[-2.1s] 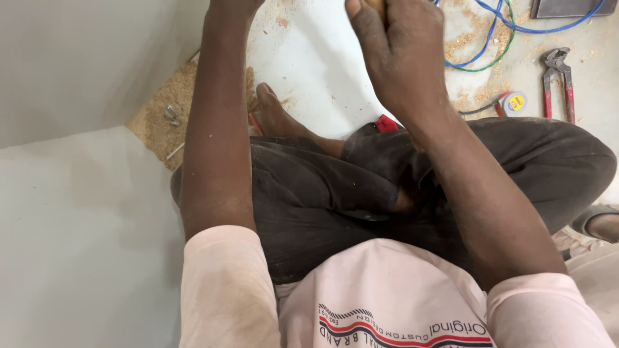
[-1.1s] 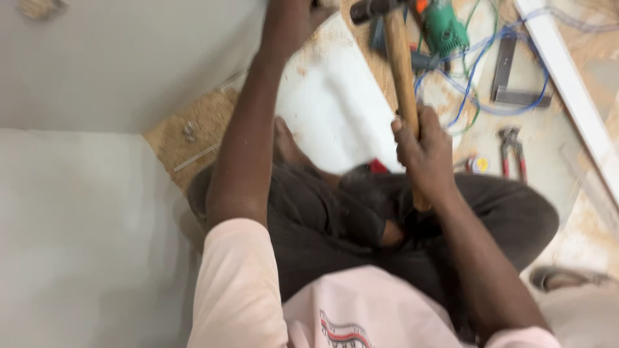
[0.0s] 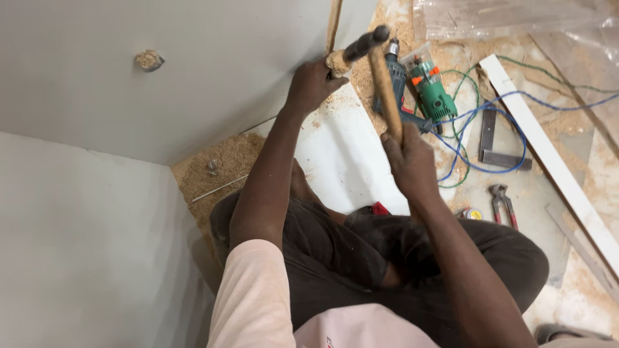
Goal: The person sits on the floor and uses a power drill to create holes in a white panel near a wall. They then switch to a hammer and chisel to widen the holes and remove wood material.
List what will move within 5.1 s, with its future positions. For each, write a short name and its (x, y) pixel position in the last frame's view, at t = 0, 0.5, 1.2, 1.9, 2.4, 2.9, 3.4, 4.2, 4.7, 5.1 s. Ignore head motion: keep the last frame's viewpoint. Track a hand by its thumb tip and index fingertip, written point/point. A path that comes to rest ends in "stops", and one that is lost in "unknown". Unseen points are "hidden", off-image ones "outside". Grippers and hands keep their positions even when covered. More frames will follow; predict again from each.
ball-peen hammer with wooden handle: (390, 108) (398, 126) (411, 119) (390, 122) (392, 122) (396, 115) (381, 121) (382, 121) (375, 115) (375, 113)
green chisel with wooden handle: (331, 66) (348, 75) (341, 71) (339, 76) (343, 74) (342, 71) (341, 74) (342, 74) (337, 72) (336, 73)
left hand: (347, 82)/(336, 71) (361, 89)/(357, 70) (354, 89)/(348, 69) (352, 89)/(344, 75) (356, 88)/(345, 78) (354, 87)/(344, 75) (352, 88)/(341, 80) (353, 87)/(343, 81) (350, 83)/(340, 75) (348, 85)/(337, 79)
right hand: (385, 136)/(393, 138) (389, 157)/(394, 160) (399, 154)/(405, 153) (384, 152)/(394, 150) (378, 150)/(392, 146) (387, 147)/(395, 146) (377, 145)/(387, 144) (376, 145)/(386, 142) (371, 144)/(382, 142) (370, 144)/(382, 140)

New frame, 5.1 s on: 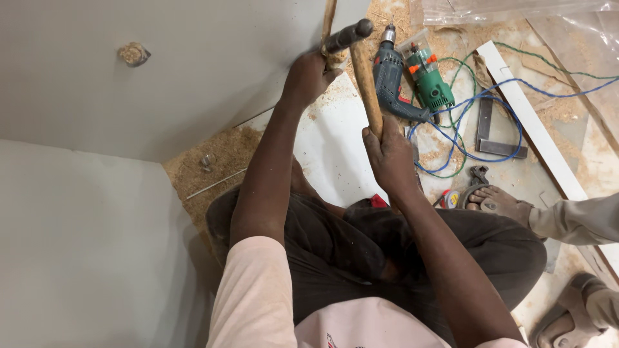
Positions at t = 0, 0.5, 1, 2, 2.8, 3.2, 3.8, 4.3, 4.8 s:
ball-peen hammer with wooden handle: (370, 101) (368, 103) (369, 103) (425, 112) (419, 123) (420, 124) (414, 126) (413, 126) (413, 132)
green chisel with wooden handle: (328, 60) (329, 63) (331, 63) (356, 75) (356, 108) (349, 102) (352, 97) (349, 95) (346, 93)
left hand: (341, 73)/(330, 66) (340, 76)/(331, 69) (341, 77)/(332, 64) (375, 84)/(365, 62) (365, 117)/(370, 98) (359, 109)/(363, 98) (358, 106)/(364, 92) stops
right hand: (366, 133)/(378, 129) (364, 131)/(376, 131) (366, 129)/(376, 132) (413, 138)/(413, 145) (409, 144)/(410, 153) (410, 147)/(411, 154) (406, 149)/(407, 157) (406, 150)/(408, 157) (407, 155)/(408, 161)

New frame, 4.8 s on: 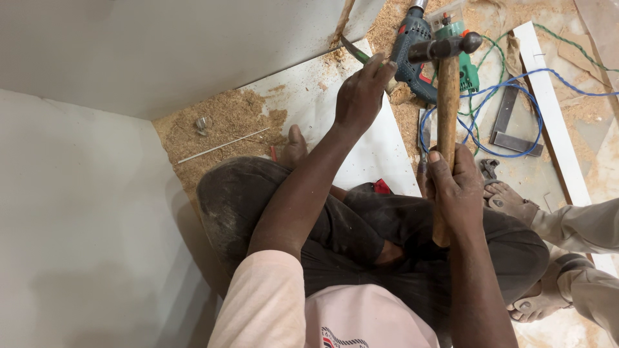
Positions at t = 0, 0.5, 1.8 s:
ball-peen hammer with wooden handle: (447, 126) (467, 145) (458, 156)
right hand: (434, 152)/(433, 158) (447, 169)/(457, 172) (450, 155)/(452, 155)

